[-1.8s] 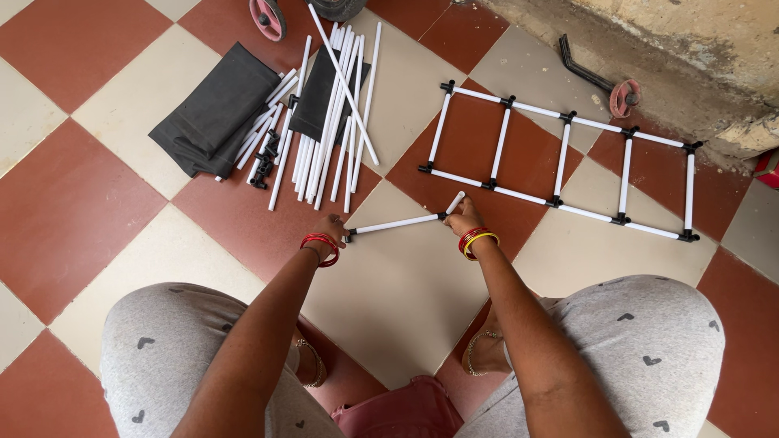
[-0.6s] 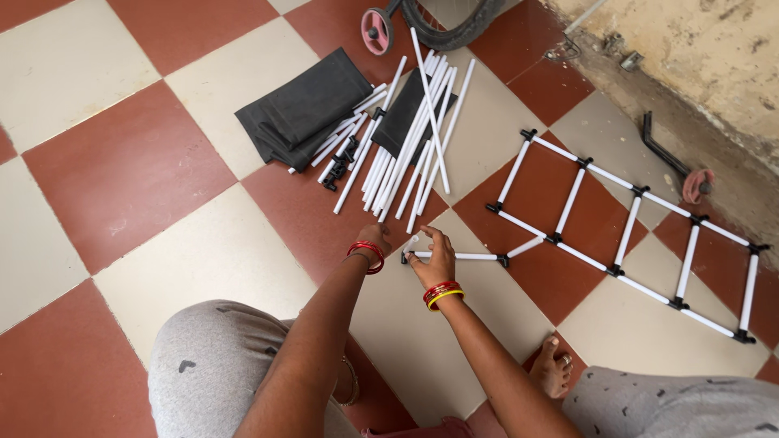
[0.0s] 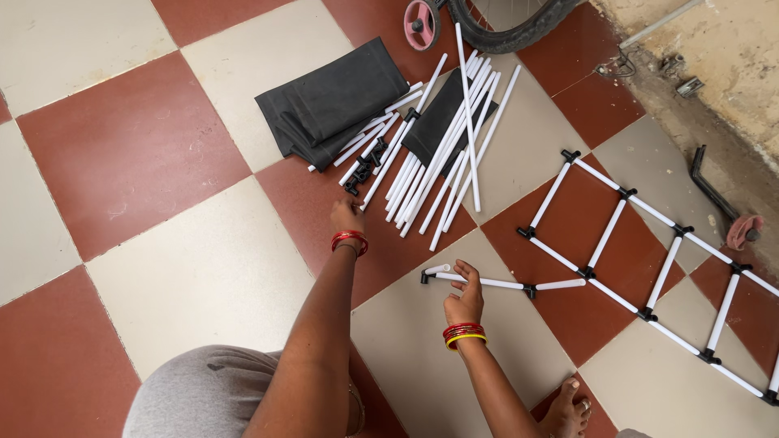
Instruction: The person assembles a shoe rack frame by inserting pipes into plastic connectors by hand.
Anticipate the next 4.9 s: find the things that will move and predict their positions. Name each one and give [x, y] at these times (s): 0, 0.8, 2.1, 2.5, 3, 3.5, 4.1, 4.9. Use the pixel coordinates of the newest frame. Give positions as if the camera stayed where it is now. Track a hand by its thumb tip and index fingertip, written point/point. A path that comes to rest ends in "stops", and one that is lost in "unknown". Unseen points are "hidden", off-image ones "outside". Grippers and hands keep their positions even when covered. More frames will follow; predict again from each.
U-shaped white pipe assembly with black corners: [480, 281] [474, 268] [474, 268] [474, 268] [460, 267] stops
black plastic connector: [352, 186] [349, 181] [420, 220] [429, 241] [431, 249] [426, 248] [426, 260] [421, 252]
left hand: [357, 210]/[361, 209] [342, 192]/[344, 177] [397, 216]/[393, 211] [401, 235]/[396, 229] [402, 243]/[397, 240] [401, 245]/[394, 242] [398, 261]/[392, 252] [390, 246]/[388, 239]
right hand: [453, 302]/[458, 263] [445, 298]/[451, 279] [450, 268]/[451, 250] [509, 254]/[514, 242] [532, 266]/[546, 244] [538, 262]/[542, 250] [541, 260]/[539, 252] [539, 260]/[535, 256]

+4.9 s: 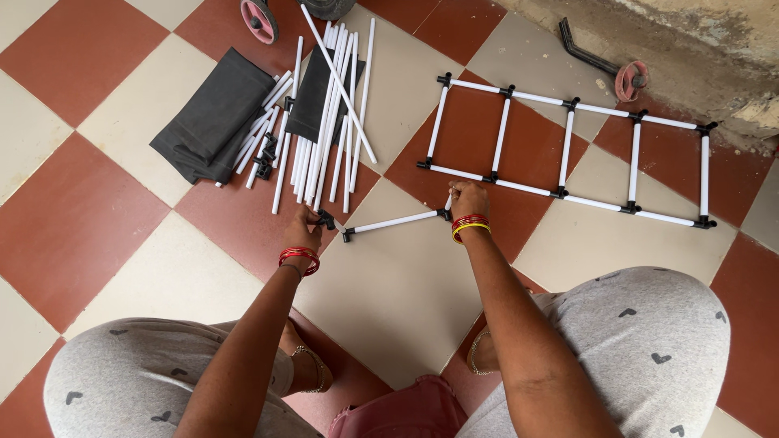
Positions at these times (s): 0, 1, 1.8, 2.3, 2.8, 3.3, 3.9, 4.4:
black plastic connector: [325, 220] [328, 227] [326, 231] [329, 237] hidden hidden [338, 217] [339, 218]
left hand: [319, 228]/[314, 223] [319, 228]/[323, 221] [334, 222]/[321, 225] [339, 227]/[326, 230] [336, 224]/[331, 228] [331, 219]/[327, 220] [334, 221]/[323, 210] [336, 216]/[329, 217]
right hand: [454, 187]/[450, 186] [453, 188]/[450, 186] [453, 192]/[447, 190] [455, 205]/[457, 207] [452, 198]/[455, 202] [453, 191]/[457, 194] stops

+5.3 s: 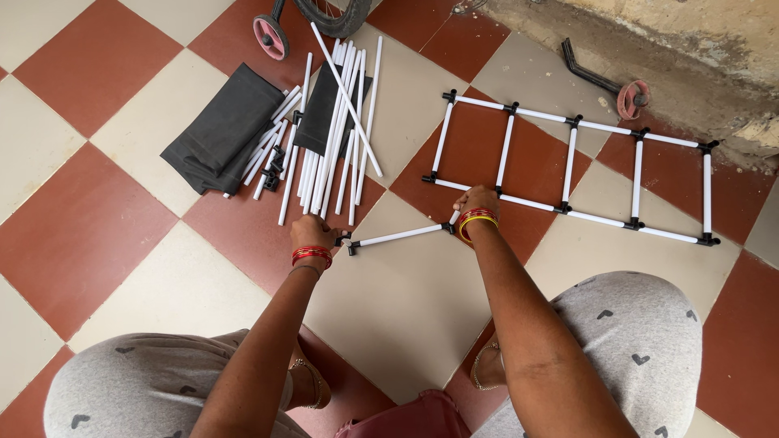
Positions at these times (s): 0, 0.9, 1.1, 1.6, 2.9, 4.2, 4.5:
left hand: [344, 234]/[328, 239] [349, 239]/[332, 237] [345, 234]/[335, 235] [333, 231]/[342, 231] [346, 233]/[343, 236] [325, 237]/[331, 233] [333, 230]/[343, 212]
right hand: [461, 202]/[459, 209] [464, 198]/[461, 208] [467, 195]/[461, 206] [468, 194]/[462, 208] [463, 200]/[463, 201] [389, 261]/[379, 234] [393, 272]/[384, 251]

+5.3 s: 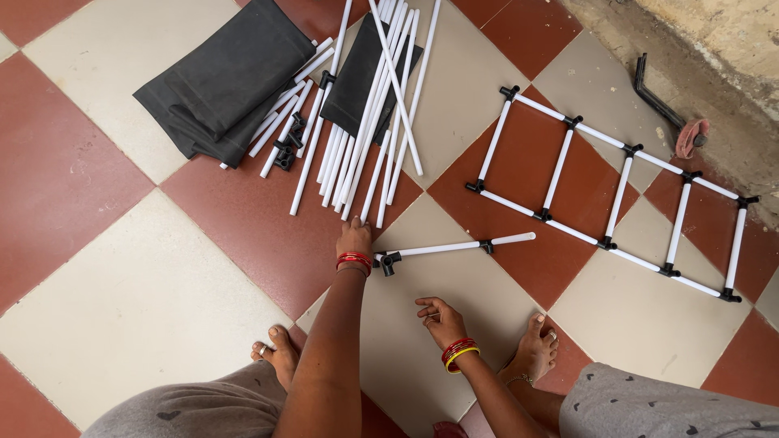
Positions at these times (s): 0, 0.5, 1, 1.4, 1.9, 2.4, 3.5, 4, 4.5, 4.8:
U-shaped white pipe assembly with black corners: [438, 248] [438, 248] [438, 248] [438, 248] [426, 266] [419, 253] [426, 267] [421, 258] stops
black plastic connector: [389, 262] [389, 262] [389, 262] [389, 262] [381, 283] [369, 259] [369, 268] stops
white pipe: [376, 175] [367, 196] [376, 199] [432, 226] [461, 243] [452, 249] [439, 244] [434, 245] [438, 245] [446, 243]
left hand: [364, 235]/[367, 221] [344, 252]/[346, 242] [340, 258]/[333, 244] [376, 284]/[367, 275] [397, 303]/[388, 285] [381, 284]/[375, 252] [384, 282]/[381, 269] stops
right hand: [427, 319]/[417, 303] [428, 321]/[420, 305] [432, 287]/[422, 286] [412, 276]/[413, 264] [425, 262]/[420, 255] [430, 255]/[424, 251] [416, 253]/[414, 247] [413, 251]/[410, 246] [412, 249]/[412, 248] [409, 246]/[417, 256]

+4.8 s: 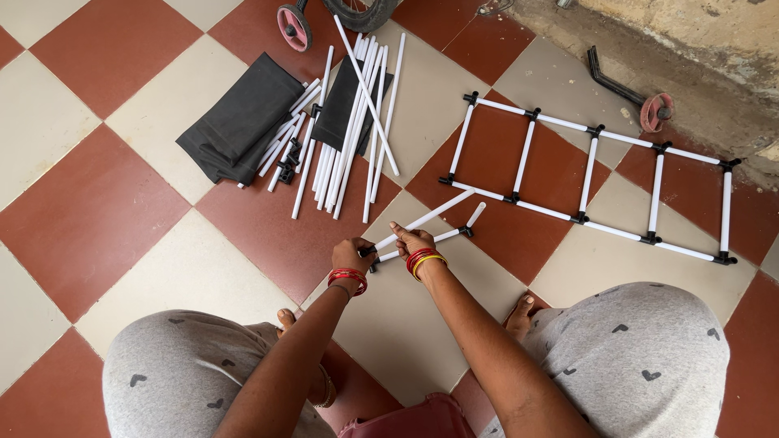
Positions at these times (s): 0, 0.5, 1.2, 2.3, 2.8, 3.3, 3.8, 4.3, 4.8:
U-shaped white pipe assembly with black corners: [420, 247] [417, 245] [418, 240] [419, 245] [409, 261] [418, 250] [414, 250] [392, 254] [397, 255]
black plastic connector: [366, 251] [361, 246] [366, 248] [367, 246] [358, 242] [345, 245] [339, 246] [340, 244] [348, 248]
white pipe: [424, 219] [419, 216] [419, 213] [422, 219] [409, 214] [410, 216] [408, 231] [399, 247] [406, 256]
left hand: [375, 256]/[371, 247] [370, 251]/[367, 242] [374, 254]/[370, 245] [371, 253]/[368, 247] [371, 249]/[367, 249] [357, 249]/[355, 246] [350, 250]/[351, 247] [345, 250]/[347, 244] [342, 249]/[345, 247]
right hand: [392, 225]/[402, 234] [399, 231]/[400, 214] [391, 226]/[396, 229] [390, 228]/[394, 233] [412, 248]/[421, 220] [458, 225]/[479, 192] [465, 214]/[459, 204] [418, 258]/[414, 237] [410, 262]/[410, 256]

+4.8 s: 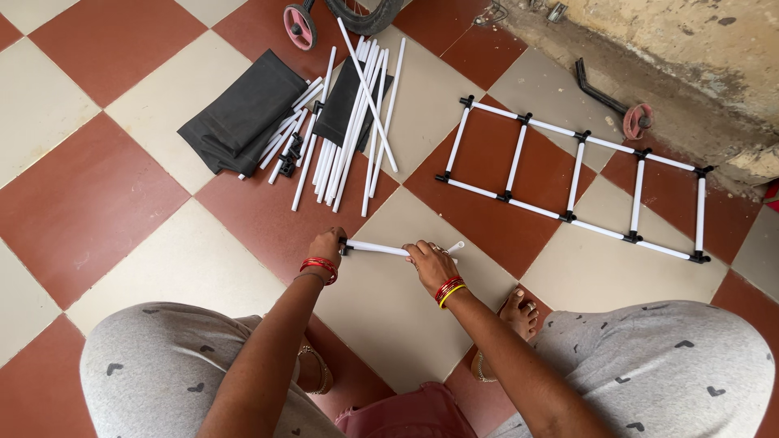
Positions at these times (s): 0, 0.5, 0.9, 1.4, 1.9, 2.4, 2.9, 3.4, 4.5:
U-shaped white pipe assembly with black corners: [392, 252] [392, 250] [394, 251] [396, 247] [395, 251] [396, 250] [411, 243] [408, 243] [397, 226]
black plastic connector: [342, 245] [345, 242] [348, 242] [347, 243] [348, 242] [351, 242] [360, 237] hidden [352, 239]
white pipe: [402, 252] [402, 250] [406, 252] [406, 251] [406, 246] [409, 245] [419, 229] [423, 228] [417, 219]
left hand: [338, 244]/[341, 242] [340, 244]/[344, 241] [342, 242]/[345, 240] [341, 242]/[344, 240] [344, 241]/[347, 239] [346, 243]/[350, 240] [359, 239]/[361, 235] [364, 228]/[361, 224] [308, 199]/[309, 194]
right hand: [407, 257]/[406, 251] [414, 250]/[406, 248] [411, 251]/[410, 267] [397, 248]/[387, 244] [392, 241]/[388, 246] [391, 242]/[389, 237] [375, 269]/[367, 244] [372, 266]/[355, 221] [357, 252]/[359, 222]

